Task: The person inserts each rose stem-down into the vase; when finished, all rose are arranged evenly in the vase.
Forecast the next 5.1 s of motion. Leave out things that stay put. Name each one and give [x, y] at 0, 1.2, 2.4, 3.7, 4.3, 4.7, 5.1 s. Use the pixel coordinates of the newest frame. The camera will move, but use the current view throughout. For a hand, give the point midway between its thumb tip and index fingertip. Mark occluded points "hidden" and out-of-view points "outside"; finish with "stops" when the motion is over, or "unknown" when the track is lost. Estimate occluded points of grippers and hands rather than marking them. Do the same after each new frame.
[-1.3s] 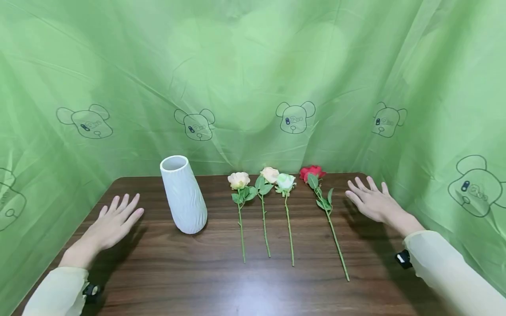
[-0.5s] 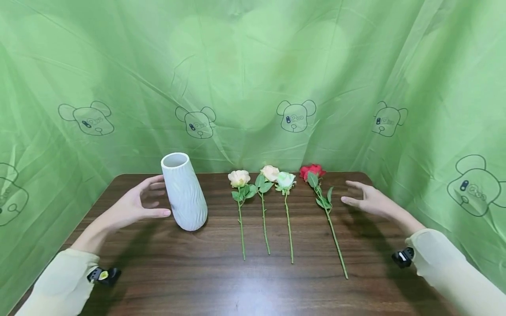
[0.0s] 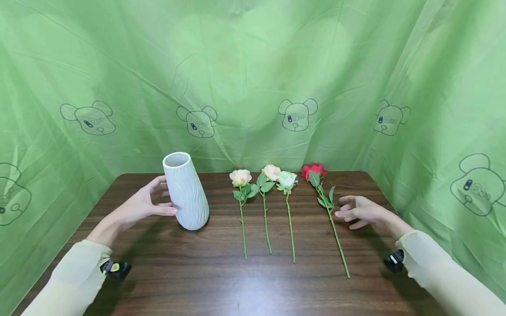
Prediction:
red rose: [327, 205] [326, 205] [329, 204] [329, 201] [324, 190] [321, 190] [321, 187]
right hand: [339, 208] [331, 219] [332, 219] [331, 212] [324, 201] [318, 199] [313, 197]

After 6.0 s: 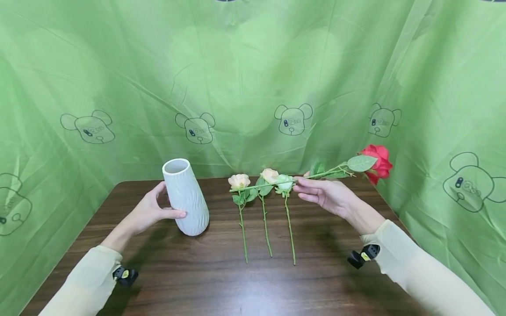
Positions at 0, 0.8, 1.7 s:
red rose: [318, 176] [296, 151] [265, 135]
right hand: [301, 182] [277, 158] [243, 143]

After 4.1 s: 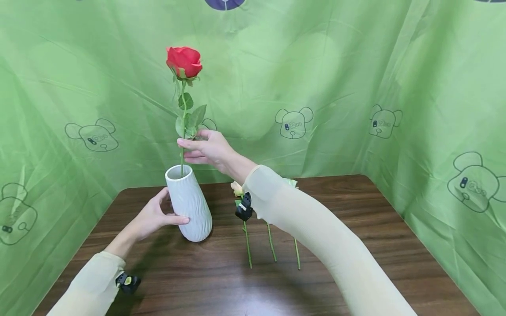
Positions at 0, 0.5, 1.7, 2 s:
red rose: [183, 126] [170, 133] [165, 164] [165, 164]
right hand: [178, 140] [172, 149] [180, 143] [200, 140]

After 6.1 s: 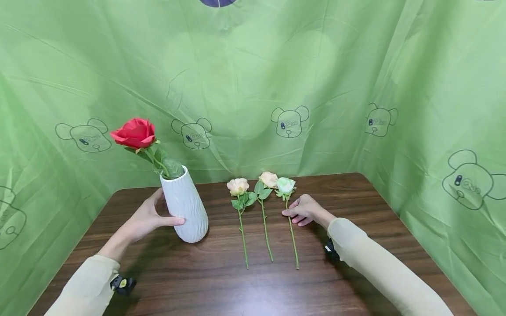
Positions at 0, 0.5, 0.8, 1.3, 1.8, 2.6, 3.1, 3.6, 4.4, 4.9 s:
pale green rose: [289, 215] [290, 215] [294, 215] [303, 216] [307, 207] [316, 193] [317, 191] [314, 187] [312, 171] [303, 160]
right hand: [285, 213] [286, 214] [289, 213] [298, 211] [302, 200] [314, 187] [320, 186] [319, 183] [321, 170] [311, 160]

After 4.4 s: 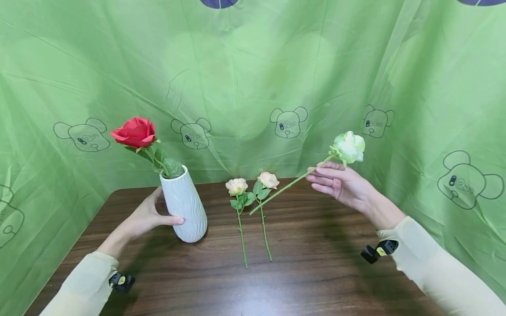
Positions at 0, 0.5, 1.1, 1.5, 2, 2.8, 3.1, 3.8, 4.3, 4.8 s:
pale green rose: [311, 171] [303, 160] [276, 155] [261, 144] [244, 140] [227, 143] [218, 139] [203, 137] [189, 142] [182, 152]
right hand: [320, 170] [310, 160] [282, 153] [267, 143] [254, 140] [231, 139] [222, 137] [204, 132] [186, 138] [179, 147]

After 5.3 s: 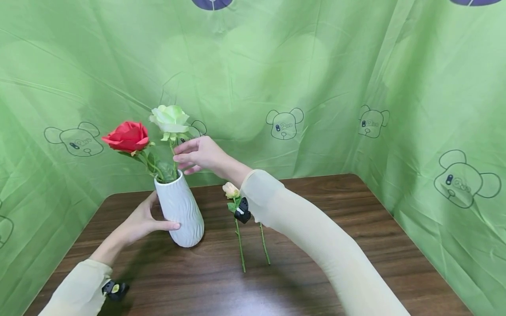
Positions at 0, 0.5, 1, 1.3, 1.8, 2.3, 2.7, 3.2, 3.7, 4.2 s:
pale green rose: [174, 159] [170, 162] [171, 169] [172, 172] [174, 176] stops
peach rose with leaves: [263, 230] [263, 230] [263, 230] [263, 230] [263, 230] [263, 230] [263, 230] [263, 230] [261, 212] [261, 212]
right hand: [169, 158] [164, 159] [164, 162] [166, 166] [175, 167] [204, 164] [237, 176] [257, 198] [256, 209] [256, 213]

